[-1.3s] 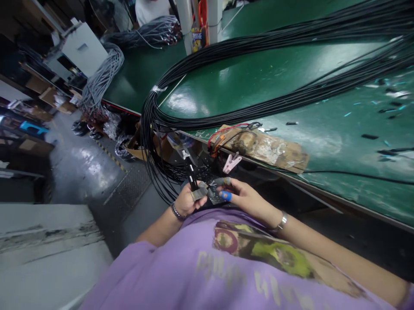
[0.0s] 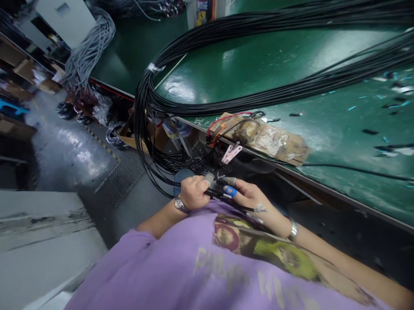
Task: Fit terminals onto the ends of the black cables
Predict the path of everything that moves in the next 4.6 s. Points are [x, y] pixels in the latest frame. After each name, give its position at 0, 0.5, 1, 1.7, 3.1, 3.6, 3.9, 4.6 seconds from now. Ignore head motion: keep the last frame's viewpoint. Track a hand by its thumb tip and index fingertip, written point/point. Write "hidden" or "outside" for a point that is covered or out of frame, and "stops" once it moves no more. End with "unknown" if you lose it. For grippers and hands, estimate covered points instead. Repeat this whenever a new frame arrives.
bunch of black cable ends: [213, 191] [214, 191] [202, 176] [205, 178] [203, 180] [207, 181] [203, 179] [202, 181]
left hand: [207, 188]/[211, 184] [207, 188]/[209, 190] [220, 181]/[207, 187] [222, 188]/[210, 191] [223, 187]/[209, 195] [226, 192]/[215, 198] [222, 187]/[208, 194] [223, 194]/[210, 196]
right hand: [221, 190]/[218, 190] [219, 189]/[219, 192] [221, 189]/[217, 194] [224, 185]/[223, 184] [220, 184]/[222, 177] [218, 184]/[220, 179] [223, 182]/[224, 183] [222, 190]/[227, 193]

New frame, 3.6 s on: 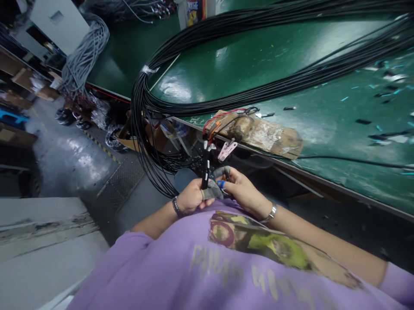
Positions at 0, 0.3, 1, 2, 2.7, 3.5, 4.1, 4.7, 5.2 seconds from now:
bunch of black cable ends: [205, 180] [201, 178] [201, 180] [197, 177] [198, 179] [202, 183] [202, 181] [195, 176] [206, 184]
left hand: [223, 189]/[214, 196] [219, 185]/[207, 193] [221, 191]/[209, 194] [217, 186]/[205, 190] [219, 190]/[208, 193] [227, 194]/[211, 194] [223, 194]/[208, 193] [213, 182]/[204, 187] [224, 199]/[211, 200]
right hand: [216, 182]/[218, 177] [220, 180]/[222, 181] [221, 187]/[226, 191] [222, 184]/[220, 186] [214, 189]/[210, 195] [215, 186]/[217, 179] [219, 183]/[216, 179] [231, 178]/[225, 175] [221, 178]/[220, 177]

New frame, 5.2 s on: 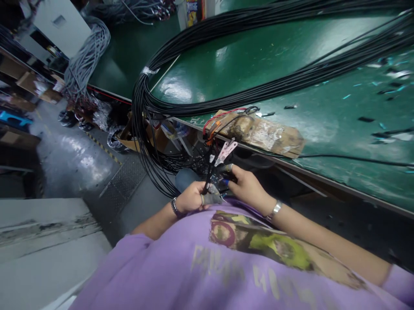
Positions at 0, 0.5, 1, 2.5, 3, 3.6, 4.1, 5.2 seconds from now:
bunch of black cable ends: [207, 184] [205, 181] [202, 180] [200, 179] [203, 182] [196, 176] stops
left hand: [225, 199]/[212, 200] [224, 191]/[213, 193] [220, 188]/[208, 193] [217, 191]/[208, 194] [223, 193]/[211, 191] [216, 182]/[205, 188] [216, 183]/[206, 188] [212, 184]/[205, 188]
right hand: [222, 178]/[221, 176] [217, 185]/[222, 187] [220, 190]/[219, 186] [216, 189]/[219, 189] [218, 193]/[222, 192] [225, 185]/[221, 184] [223, 187]/[220, 193] [224, 186]/[217, 186]

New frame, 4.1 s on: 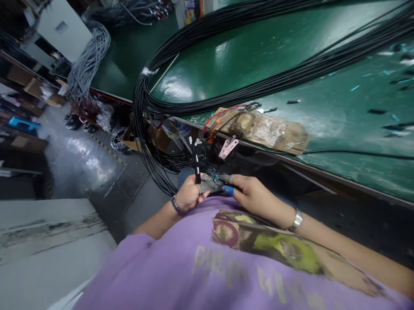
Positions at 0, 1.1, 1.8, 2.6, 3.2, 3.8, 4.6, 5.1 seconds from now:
bunch of black cable ends: [198, 176] [196, 176] [200, 177] [198, 177] [201, 180] stops
left hand: [217, 181]/[208, 187] [213, 183]/[206, 187] [217, 185]/[208, 188] [216, 183]/[208, 187] [222, 189]/[210, 191] [223, 197]/[212, 197] [220, 184]/[209, 188] [226, 193]/[215, 194]
right hand: [224, 186]/[222, 192] [225, 185]/[219, 185] [225, 187]/[228, 196] [222, 186]/[221, 191] [219, 187]/[217, 192] [215, 188]/[213, 184] [223, 177]/[222, 171] [217, 187]/[223, 188]

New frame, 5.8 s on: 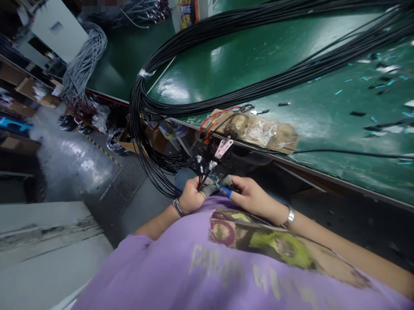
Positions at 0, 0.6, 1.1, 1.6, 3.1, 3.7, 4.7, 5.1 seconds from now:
left hand: [224, 191]/[212, 190] [220, 191]/[211, 192] [222, 187]/[210, 184] [220, 185]/[211, 182] [214, 188]/[208, 192] [210, 186]/[205, 187] [216, 190]/[211, 193] [217, 188]/[210, 190]
right hand: [218, 191]/[225, 194] [217, 184]/[220, 187] [219, 181]/[223, 186] [221, 182]/[224, 186] [208, 182]/[216, 183] [216, 191]/[216, 195] [208, 184]/[221, 186] [213, 179]/[220, 181]

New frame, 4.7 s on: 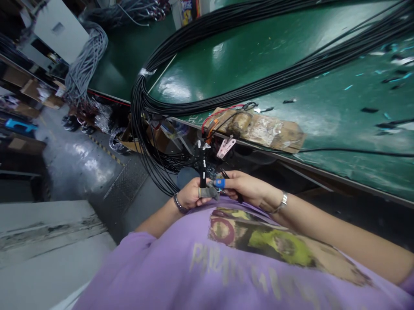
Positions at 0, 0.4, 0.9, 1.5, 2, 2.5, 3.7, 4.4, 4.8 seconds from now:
bunch of black cable ends: [202, 179] [202, 178] [202, 177] [201, 179] [206, 183] [204, 181] [204, 179] [203, 180] [209, 187]
left hand: [218, 190]/[213, 193] [219, 188]/[212, 190] [216, 186]/[211, 187] [219, 188]/[211, 188] [228, 196]/[213, 191] [227, 192]/[213, 190] [222, 184]/[214, 189] [227, 188]/[214, 189] [219, 190]/[212, 194]
right hand: [210, 185]/[224, 186] [215, 179]/[222, 181] [219, 184]/[227, 184] [220, 187]/[230, 188] [217, 185]/[227, 186] [221, 180]/[230, 185] [227, 187]/[221, 192] [224, 187]/[223, 196] [223, 189]/[227, 198]

